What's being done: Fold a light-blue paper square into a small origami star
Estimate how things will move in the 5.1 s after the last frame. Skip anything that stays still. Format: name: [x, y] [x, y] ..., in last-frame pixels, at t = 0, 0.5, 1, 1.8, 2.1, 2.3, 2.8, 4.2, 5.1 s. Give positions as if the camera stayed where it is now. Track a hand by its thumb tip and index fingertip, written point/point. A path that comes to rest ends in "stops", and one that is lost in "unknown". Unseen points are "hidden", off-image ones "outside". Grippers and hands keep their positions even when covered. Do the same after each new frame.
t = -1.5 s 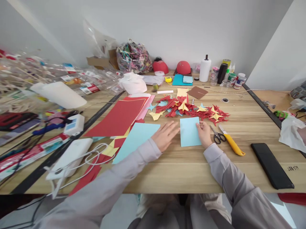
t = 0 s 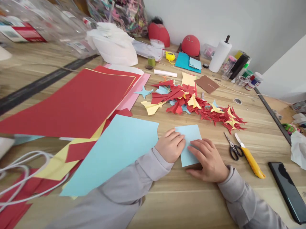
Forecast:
small light-blue paper square: [190, 145] [196, 139] [197, 149] [196, 152] [196, 152] [196, 153] [199, 153] stops
black-handled scissors: [232, 148] [232, 148] [232, 148] [232, 148] [232, 148] [232, 148] [232, 148] [231, 144] [231, 141]
left hand: [183, 142]/[185, 141] [187, 147]/[189, 148] [190, 152]/[194, 148] [197, 168]/[200, 162] [206, 185]/[205, 160] [205, 187]/[203, 159] [205, 187]/[205, 161] [203, 184]/[200, 159] [200, 184]/[198, 160]
right hand: [189, 168]/[187, 149] [209, 148]/[201, 146] [210, 145]/[212, 151] [212, 147]/[214, 154] [213, 148]/[216, 156] [213, 149]/[216, 155] [215, 152]/[216, 148] [218, 151]/[216, 145] [219, 148]/[219, 141]

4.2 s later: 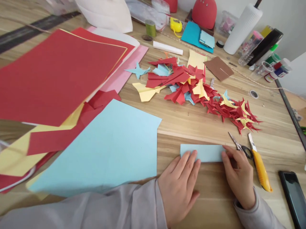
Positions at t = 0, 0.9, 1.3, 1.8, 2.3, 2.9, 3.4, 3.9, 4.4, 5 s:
right hand: [223, 155]/[222, 147] [225, 152]/[226, 143] [222, 155]/[225, 144] [221, 156]/[218, 150] [219, 157]/[214, 151] [220, 157]/[215, 149] [220, 156]/[216, 149] [220, 156]/[215, 149] [221, 155]/[218, 150] [219, 160]/[216, 150]

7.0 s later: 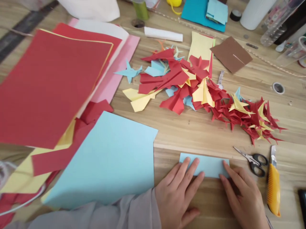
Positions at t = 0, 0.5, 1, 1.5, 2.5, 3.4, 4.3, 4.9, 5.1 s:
right hand: [223, 178]/[223, 162] [223, 179]/[222, 162] [223, 178]/[221, 163] [223, 177]/[221, 162] [216, 188]/[215, 173] [215, 183]/[210, 170] [221, 182]/[212, 170] stops

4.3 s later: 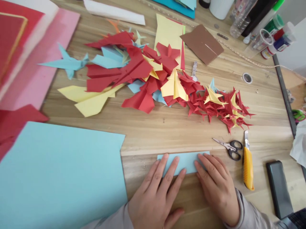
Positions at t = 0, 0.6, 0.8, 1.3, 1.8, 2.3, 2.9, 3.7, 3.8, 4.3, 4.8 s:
small light-blue paper square: [184, 163] [184, 163] [184, 163] [184, 163] [183, 164] [183, 164] [183, 164] [183, 163] [184, 162] [187, 158] [188, 158]
left hand: [187, 209]/[186, 171] [187, 210]/[187, 170] [187, 210]/[186, 171] [187, 209]/[186, 172] [187, 209]/[186, 173] [187, 208]/[186, 173] [188, 208]/[186, 173] [188, 209]/[187, 172] [189, 208]/[187, 171] [188, 207]/[189, 167] [185, 197]/[184, 163]
right hand: [204, 175]/[194, 165] [204, 175]/[194, 165] [205, 174]/[194, 164] [209, 171]/[205, 157] [209, 167]/[204, 155] [209, 168]/[204, 154] [201, 172]/[199, 156] [199, 172]/[199, 157] [200, 171]/[199, 157] [200, 169]/[200, 155] [201, 165]/[201, 153]

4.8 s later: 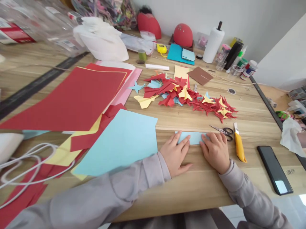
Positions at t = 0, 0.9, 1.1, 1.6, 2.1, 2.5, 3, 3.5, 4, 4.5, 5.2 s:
small light-blue paper square: [192, 137] [192, 137] [192, 136] [192, 138] [191, 137] [196, 133] [195, 132] [195, 133] [195, 132] [195, 129] [195, 136]
left hand: [191, 164]/[190, 142] [197, 164]/[199, 138] [195, 165]/[199, 140] [205, 163]/[202, 143] [203, 164]/[203, 143] [190, 140]/[191, 132] [190, 136]/[191, 132] [190, 126]/[191, 124] [188, 148]/[191, 144] [190, 151]/[192, 145] [191, 151]/[192, 147]
right hand: [201, 142]/[201, 136] [203, 140]/[201, 136] [203, 141]/[201, 136] [203, 140]/[200, 136] [203, 140]/[201, 137] [193, 149]/[195, 146] [194, 145]/[196, 148] [194, 145]/[196, 148] [195, 145]/[196, 148] [191, 137]/[190, 131] [192, 120]/[192, 121]

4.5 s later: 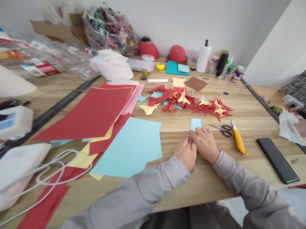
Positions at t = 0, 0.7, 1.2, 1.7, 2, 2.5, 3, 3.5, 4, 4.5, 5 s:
small light-blue paper square: [196, 129] [197, 135] [187, 132] [178, 128] [180, 130] [181, 136] [186, 131] [188, 131] [190, 132] [197, 131] [196, 129]
left hand: [193, 149]/[194, 144] [194, 149]/[194, 147] [181, 132]/[180, 128] [186, 138]/[186, 132] [183, 129]/[180, 122] [176, 123]/[176, 117] [179, 133]/[184, 130] [185, 133]/[184, 133] [182, 129]/[185, 128] [191, 134]/[194, 134] [186, 129]/[183, 130]
right hand: [192, 137]/[191, 132] [192, 121]/[192, 123] [197, 136]/[198, 138] [191, 145]/[189, 146] [190, 145]/[188, 145] [190, 147]/[189, 147] [193, 137]/[195, 134] [194, 137]/[194, 133] [198, 130]/[197, 124] [196, 133]/[199, 120] [204, 124]/[201, 124]

